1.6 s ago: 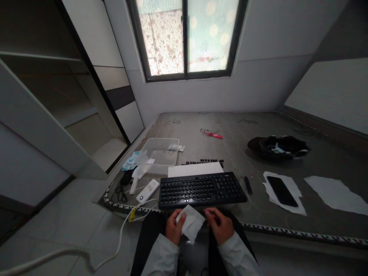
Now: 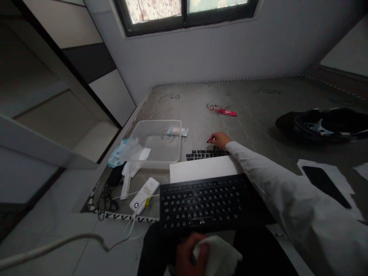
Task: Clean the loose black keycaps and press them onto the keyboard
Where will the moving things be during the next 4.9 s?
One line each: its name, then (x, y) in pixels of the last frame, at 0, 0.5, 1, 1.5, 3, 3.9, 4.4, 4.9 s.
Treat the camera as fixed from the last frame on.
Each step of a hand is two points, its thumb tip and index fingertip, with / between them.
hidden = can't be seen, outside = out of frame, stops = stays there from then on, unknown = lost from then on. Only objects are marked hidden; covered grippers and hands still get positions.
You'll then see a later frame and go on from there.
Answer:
white cleaning wipe: (219, 256) (218, 268) outside outside outside outside outside outside
black keycap: (208, 142) (238, 257) outside hidden hidden hidden hidden hidden
left hand: (204, 243)/(204, 242) (211, 268)/(212, 255) outside outside/(231, 262) (235, 274)/(232, 255) (233, 268)/(227, 255) (239, 275)/(235, 260) (235, 274)/(230, 256)
right hand: (209, 142)/(210, 141) (244, 262)/(243, 252) outside outside outside/(237, 259) outside/(235, 261) outside/(235, 266) outside/(239, 264)

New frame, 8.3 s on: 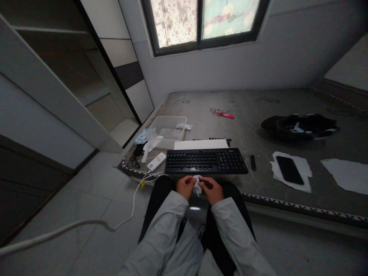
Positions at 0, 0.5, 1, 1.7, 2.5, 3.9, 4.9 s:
white cleaning wipe: (197, 186) (197, 184) (197, 182) (189, 180) (183, 177) stops
black keycap: hidden (200, 180) (203, 177) (201, 171) (187, 156) stops
left hand: (196, 180)/(196, 179) (197, 180)/(196, 179) (195, 177)/(194, 177) (185, 175)/(186, 174) (179, 172)/(180, 172) stops
right hand: (200, 183)/(200, 178) (200, 183)/(201, 178) (204, 180)/(205, 176) (200, 171)/(203, 169) (187, 156)/(188, 156) stops

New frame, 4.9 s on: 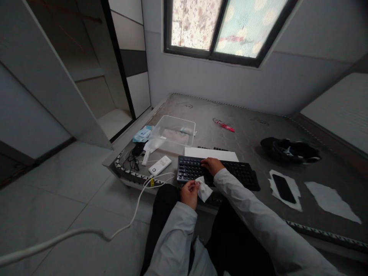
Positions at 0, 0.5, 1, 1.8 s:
right hand: (202, 165)/(201, 163) (201, 165)/(201, 164) (202, 165)/(201, 164) (213, 183)/(209, 178)

